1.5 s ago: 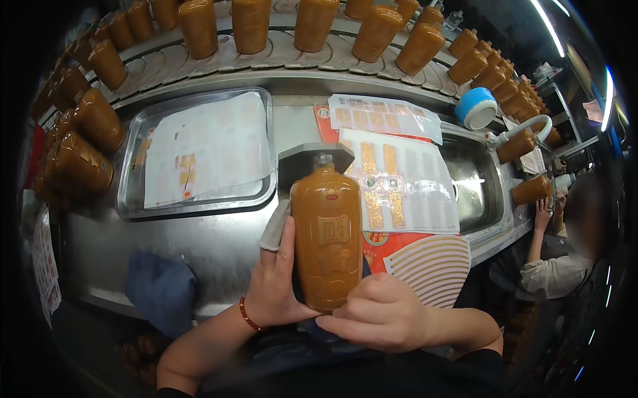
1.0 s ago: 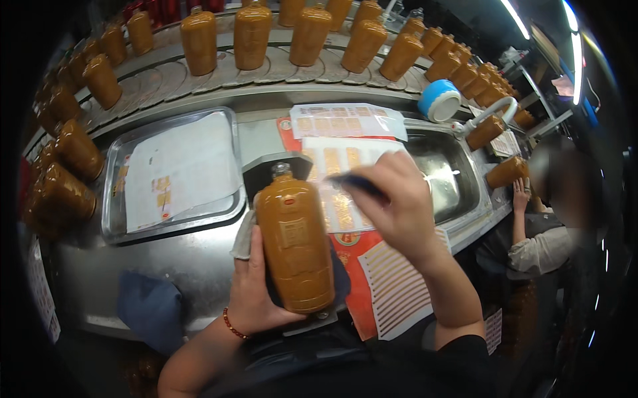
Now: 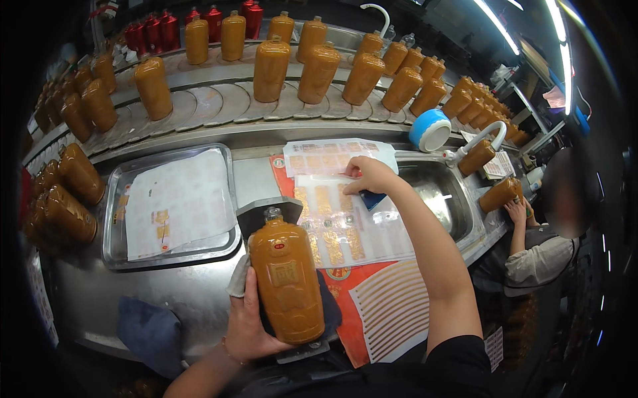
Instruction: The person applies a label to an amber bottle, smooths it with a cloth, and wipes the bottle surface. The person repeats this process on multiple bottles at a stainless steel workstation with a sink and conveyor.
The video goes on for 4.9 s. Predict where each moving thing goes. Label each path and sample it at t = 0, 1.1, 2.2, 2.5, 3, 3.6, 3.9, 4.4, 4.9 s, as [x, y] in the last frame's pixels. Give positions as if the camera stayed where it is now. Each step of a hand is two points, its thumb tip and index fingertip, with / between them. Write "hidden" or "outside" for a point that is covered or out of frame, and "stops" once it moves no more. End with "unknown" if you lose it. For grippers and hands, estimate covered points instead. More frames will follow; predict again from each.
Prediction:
amber glass bottle: [285, 279] [46, 289] [46, 289] [46, 289] [46, 289] [46, 289] [45, 283] [47, 284] [51, 285]
dark blue plastic scraper: [372, 198] hidden [127, 396] [120, 391] [120, 385] [136, 366] [109, 372] [110, 368] [111, 366]
gold label strip with round green emblem: [350, 219] outside hidden hidden hidden hidden hidden hidden hidden
left hand: [304, 337]/[251, 268] outside [78, 341]/[77, 336] [76, 336]/[74, 330] [75, 330]/[74, 329] [70, 316]/[66, 289] [71, 324]/[67, 280] [72, 323]/[71, 284] [76, 321]/[73, 284]
right hand: [346, 193]/[350, 177] outside [118, 364]/[120, 359] [110, 355]/[112, 350] [111, 349]/[112, 343] [124, 328]/[130, 317] [92, 334]/[102, 295] [92, 329]/[102, 295] [90, 324]/[102, 294]

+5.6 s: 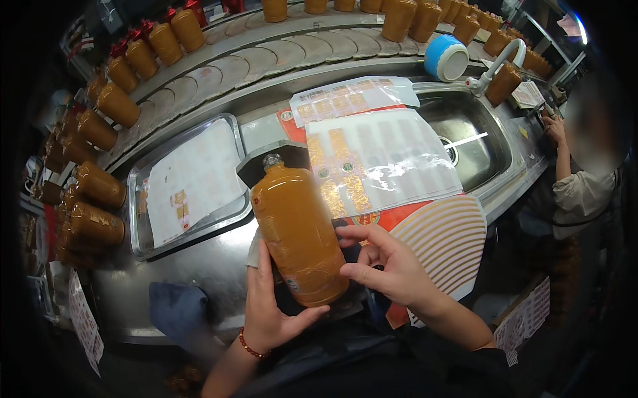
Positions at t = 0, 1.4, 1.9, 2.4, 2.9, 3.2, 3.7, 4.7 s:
amber glass bottle: [298, 233] [310, 230] [312, 232] [315, 230] [315, 231] [313, 232] [315, 231] [310, 233]
dark blue plastic scraper: [377, 301] [369, 296] [385, 288] [374, 295] [374, 287] [377, 271] [388, 234] [360, 267]
gold label strip with round green emblem: [297, 284] [308, 276] [311, 276] [311, 272] [311, 272] [314, 272] [319, 277] [314, 272]
left hand: [325, 308]/[261, 239] [325, 282]/[269, 229] [325, 283]/[269, 232] [324, 281]/[270, 231] [324, 280]/[270, 230] [326, 283]/[267, 232] [343, 300]/[271, 232] [330, 294]/[269, 235]
right hand: [340, 272]/[338, 232] [336, 267]/[334, 230] [356, 252]/[346, 238] [340, 262]/[336, 243] [339, 253]/[335, 242] [357, 232]/[344, 239] [374, 240]/[374, 224] [362, 268]/[357, 252]

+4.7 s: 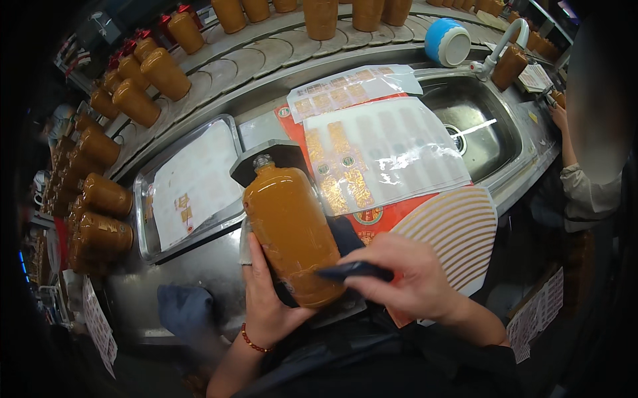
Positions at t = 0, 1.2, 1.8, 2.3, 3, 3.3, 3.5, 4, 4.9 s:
dark blue plastic scraper: [354, 272] [392, 286] [400, 267] [394, 269] [319, 326] [322, 300] [310, 321] [311, 290] [307, 297]
gold label strip with round green emblem: [304, 276] [313, 280] [316, 283] [316, 282] [315, 281] [302, 287] [311, 281] [294, 287] [296, 284]
left hand: [325, 298]/[252, 236] [332, 293]/[259, 227] [302, 282]/[269, 229] [308, 290]/[268, 227] [326, 291]/[255, 231] [314, 294]/[255, 235] [328, 294]/[256, 231] [326, 302]/[250, 230] [327, 305]/[246, 226]
right hand: [357, 273]/[350, 255] [391, 291]/[391, 279] [398, 268]/[403, 249] [393, 270]/[396, 248] [347, 342]/[308, 331] [352, 317]/[307, 299] [341, 312]/[298, 301] [343, 295]/[307, 297] [336, 300]/[306, 301]

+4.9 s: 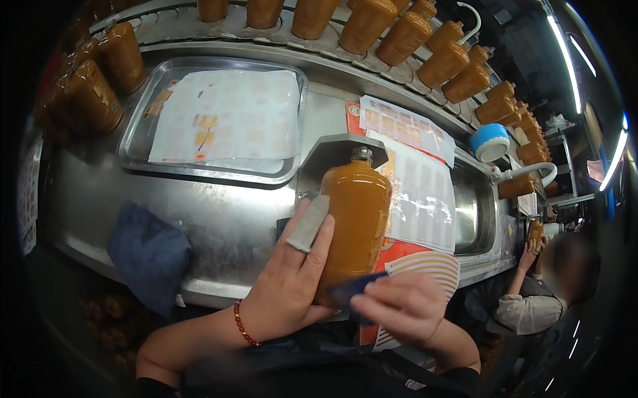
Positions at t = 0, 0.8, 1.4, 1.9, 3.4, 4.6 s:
amber glass bottle: [352, 229] [343, 232] [341, 231] [333, 228] [344, 230] [352, 232]
dark blue plastic scraper: [356, 294] [376, 291] [327, 327] [382, 287] [391, 294] [358, 303]
gold label strip with round green emblem: [339, 279] [347, 287] [342, 285] [332, 280] [348, 281] [356, 282]
left hand: [340, 302]/[332, 215] [327, 301]/[310, 209] [318, 303]/[314, 215] [315, 299]/[297, 206] [344, 283]/[304, 194] [350, 306]/[325, 217]
right hand: [377, 303]/[361, 297] [391, 299]/[388, 281] [342, 339]/[340, 325] [375, 290]/[390, 279] [382, 301]/[394, 287] [382, 315]/[378, 296]

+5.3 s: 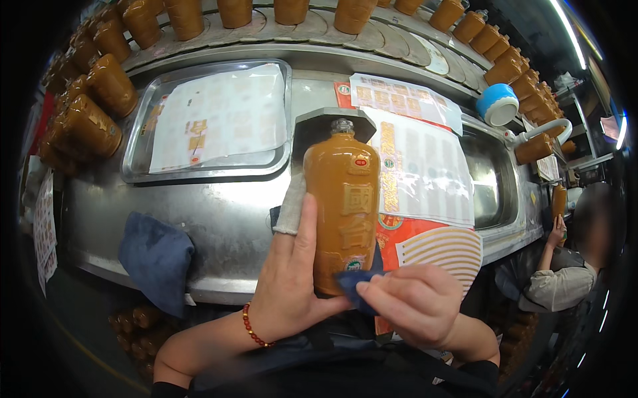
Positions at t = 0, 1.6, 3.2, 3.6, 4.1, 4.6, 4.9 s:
dark blue plastic scraper: [357, 287] [405, 251] [381, 316] [451, 303] [435, 311] [360, 286] [377, 276]
blue-grey wiping cloth: [157, 260] [157, 260] [166, 250] [323, 243] [318, 260] [193, 248] [185, 252]
left hand: [352, 293]/[309, 193] [337, 283]/[298, 190] [178, 253]/[157, 223] [376, 310]/[385, 275] [357, 341]/[356, 316] [215, 270]/[174, 211] [324, 309]/[283, 209]
right hand: [383, 300]/[370, 282] [391, 255]/[399, 243] [394, 323]/[385, 306] [433, 304]/[452, 293] [416, 314]/[434, 300] [377, 300]/[373, 281] [389, 287]/[385, 269]

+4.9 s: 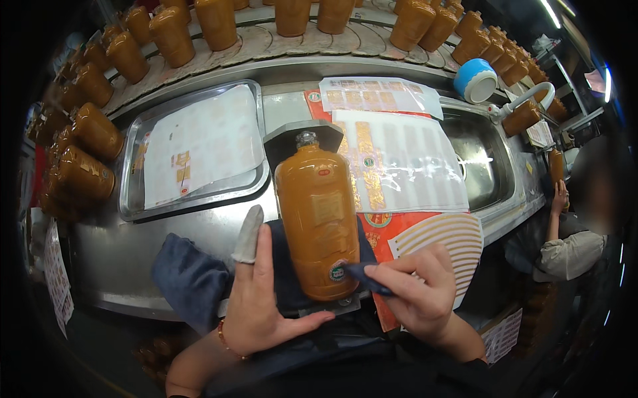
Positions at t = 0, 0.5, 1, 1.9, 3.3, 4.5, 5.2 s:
dark blue plastic scraper: [366, 278] [380, 281] [341, 297] [360, 281] [394, 245] [372, 237] [369, 226]
gold label strip with round green emblem: [338, 272] [324, 273] [325, 266] [341, 264] [311, 273] hidden hidden
left hand: [323, 315]/[265, 227] [338, 291]/[291, 219] [344, 283]/[281, 210] [338, 291]/[277, 215] [315, 281]/[302, 217] [318, 279]/[268, 205] [265, 195]/[275, 174]
right hand: [381, 286]/[370, 270] [381, 291]/[368, 270] [372, 299]/[343, 288] [357, 286]/[361, 265] [379, 253]/[383, 237] [366, 244]/[373, 231] [364, 243]/[373, 228]

